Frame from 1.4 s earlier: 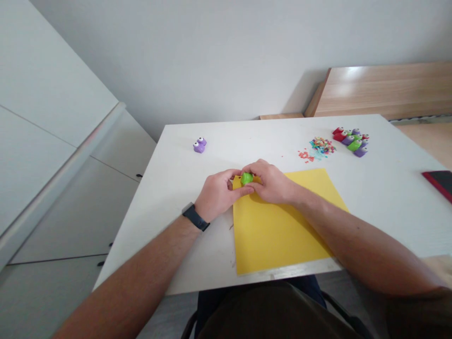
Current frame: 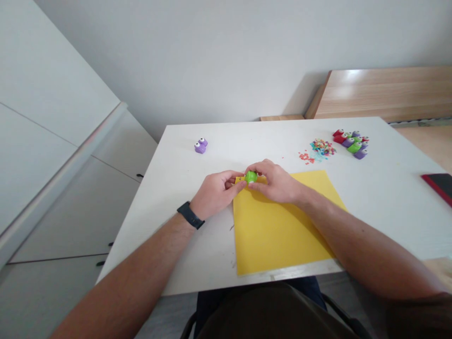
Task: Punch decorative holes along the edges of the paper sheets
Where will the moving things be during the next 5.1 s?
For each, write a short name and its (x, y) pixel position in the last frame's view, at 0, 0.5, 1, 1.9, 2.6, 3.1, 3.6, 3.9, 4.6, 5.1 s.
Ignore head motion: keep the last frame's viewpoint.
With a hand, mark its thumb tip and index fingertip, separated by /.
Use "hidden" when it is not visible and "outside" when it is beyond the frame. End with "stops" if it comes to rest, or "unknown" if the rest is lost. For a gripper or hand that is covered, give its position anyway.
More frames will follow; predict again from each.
left hand: (247, 183)/(246, 177) (244, 182)/(245, 179) (244, 182)/(245, 179) (253, 190)/(246, 179) (246, 182)/(246, 183) (255, 192)/(244, 177) (256, 190)/(248, 176) (255, 191)/(248, 177) (257, 191)/(248, 176) (248, 184)/(248, 178)

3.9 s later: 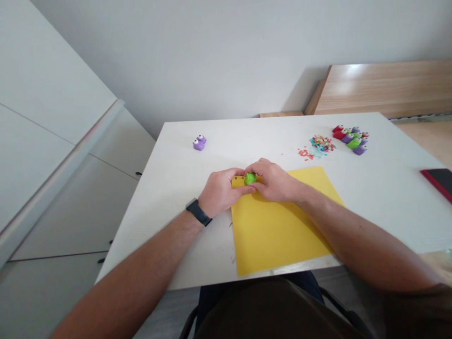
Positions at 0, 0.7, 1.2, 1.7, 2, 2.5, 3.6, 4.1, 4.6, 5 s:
left hand: (254, 188)/(247, 174) (256, 188)/(248, 173) (247, 181)/(247, 175) (246, 180)/(247, 177) (246, 180)/(247, 177) (246, 180)/(246, 177) (260, 188)/(252, 174) stops

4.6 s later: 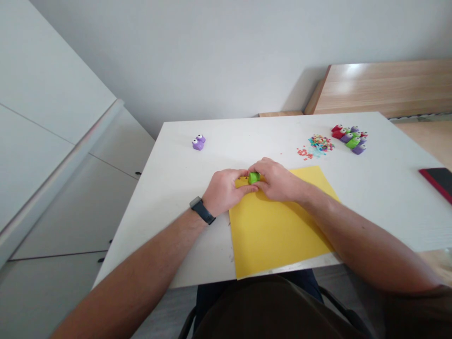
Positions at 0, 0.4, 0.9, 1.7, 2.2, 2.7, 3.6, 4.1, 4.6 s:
left hand: (258, 187)/(252, 175) (258, 188)/(251, 171) (249, 180)/(250, 175) (246, 178)/(246, 175) (245, 179)/(247, 176) (246, 179)/(247, 174) (262, 193)/(255, 171) (262, 189)/(256, 172) (261, 189)/(256, 176)

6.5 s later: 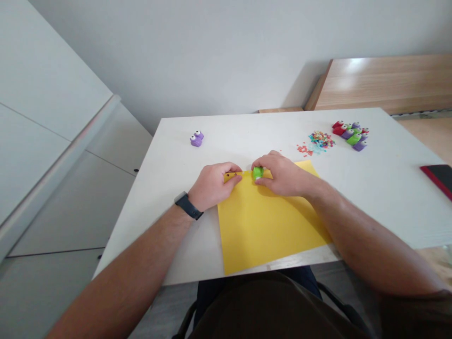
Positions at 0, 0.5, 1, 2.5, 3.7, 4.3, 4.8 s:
left hand: (241, 177)/(243, 174) (239, 177)/(241, 176) (240, 176)/(241, 177) (240, 177)/(241, 178) (240, 176)/(242, 177) (252, 184)/(245, 164) (259, 189)/(252, 169)

